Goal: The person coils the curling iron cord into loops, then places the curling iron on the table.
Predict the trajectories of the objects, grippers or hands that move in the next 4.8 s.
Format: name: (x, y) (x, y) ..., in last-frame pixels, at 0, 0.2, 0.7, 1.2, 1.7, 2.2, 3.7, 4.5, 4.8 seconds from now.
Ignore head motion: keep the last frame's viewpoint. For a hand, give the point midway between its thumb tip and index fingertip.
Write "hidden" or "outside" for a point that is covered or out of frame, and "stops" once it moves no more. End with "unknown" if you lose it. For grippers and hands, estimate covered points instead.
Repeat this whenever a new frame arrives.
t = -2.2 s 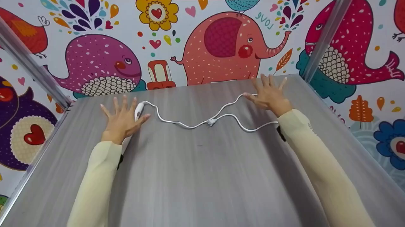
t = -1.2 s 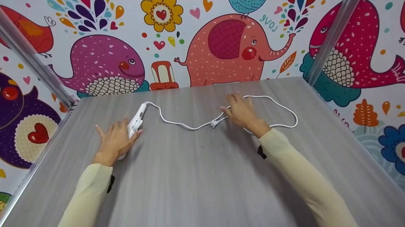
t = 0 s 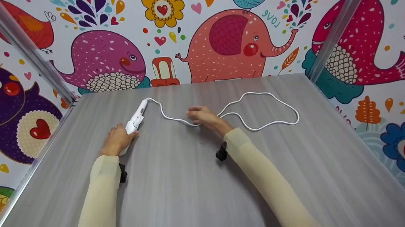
white curling iron with cord: (133, 125) (133, 124) (137, 125) (152, 126) (166, 121) (183, 120) (193, 152) (184, 137) (184, 135)
left hand: (130, 134) (131, 134) (132, 134) (147, 136) (164, 130) (180, 129) (185, 160) (181, 145) (182, 144)
right hand: (187, 115) (183, 116) (176, 124) (182, 133) (191, 128) (221, 113) (224, 151) (210, 123) (217, 131)

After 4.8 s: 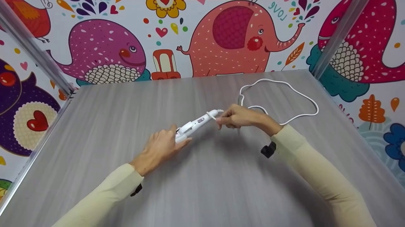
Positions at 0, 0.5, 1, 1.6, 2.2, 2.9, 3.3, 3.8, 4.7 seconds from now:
white curling iron with cord: (185, 131) (189, 131) (198, 145) (191, 138) (187, 132) (185, 128) (187, 129) (190, 135) (188, 130)
left hand: (183, 140) (187, 141) (192, 153) (186, 145) (184, 140) (184, 136) (185, 139) (187, 144) (185, 139)
right hand: (218, 128) (223, 135) (228, 136) (218, 124) (216, 125) (217, 133) (220, 129) (219, 123) (213, 119)

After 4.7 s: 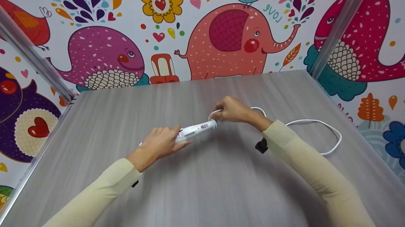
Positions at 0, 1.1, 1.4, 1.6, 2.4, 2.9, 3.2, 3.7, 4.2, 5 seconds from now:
white curling iron with cord: (187, 133) (172, 117) (178, 115) (180, 117) (184, 127) (187, 136) (183, 135) (181, 132) stops
left hand: (183, 141) (172, 127) (176, 125) (177, 128) (182, 138) (184, 145) (182, 143) (180, 141) (179, 139) (181, 141)
right hand: (211, 121) (214, 119) (215, 121) (216, 119) (210, 105) (205, 112) (199, 110) (200, 110) (210, 125) (223, 130)

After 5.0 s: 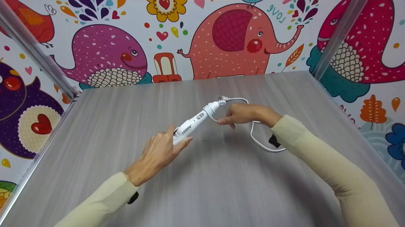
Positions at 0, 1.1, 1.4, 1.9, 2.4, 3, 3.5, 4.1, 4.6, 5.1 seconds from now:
white curling iron with cord: (185, 129) (193, 139) (194, 142) (191, 137) (189, 135) (177, 125) (183, 126) (185, 127) (186, 130) (185, 132)
left hand: (183, 140) (189, 150) (191, 151) (186, 147) (184, 143) (174, 136) (181, 136) (182, 137) (184, 141) (182, 143)
right hand: (225, 129) (218, 117) (214, 117) (208, 119) (207, 121) (214, 133) (213, 142) (210, 136) (217, 125) (203, 120)

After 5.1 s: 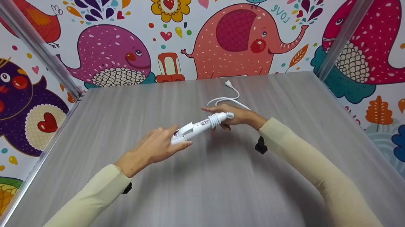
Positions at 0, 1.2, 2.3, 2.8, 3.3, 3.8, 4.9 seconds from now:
white curling iron with cord: (188, 132) (187, 138) (185, 122) (188, 120) (188, 124) (191, 133) (189, 129)
left hand: (185, 142) (182, 147) (181, 132) (183, 130) (183, 134) (185, 142) (183, 138)
right hand: (206, 120) (212, 131) (213, 138) (209, 138) (210, 125) (213, 120) (209, 119)

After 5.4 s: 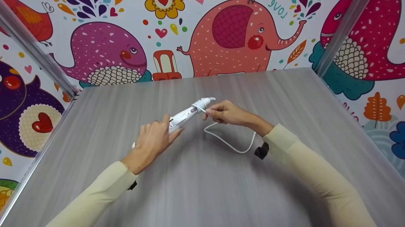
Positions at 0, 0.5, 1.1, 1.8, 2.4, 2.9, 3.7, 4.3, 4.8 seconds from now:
white curling iron with cord: (179, 119) (180, 114) (184, 116) (187, 119) (190, 123) (187, 120) (188, 131) (188, 137) (197, 143)
left hand: (175, 130) (177, 126) (180, 128) (182, 130) (185, 133) (185, 132) (183, 141) (184, 147) (192, 153)
right hand: (206, 120) (216, 119) (216, 113) (213, 125) (217, 118) (217, 105) (216, 101) (224, 108) (220, 111)

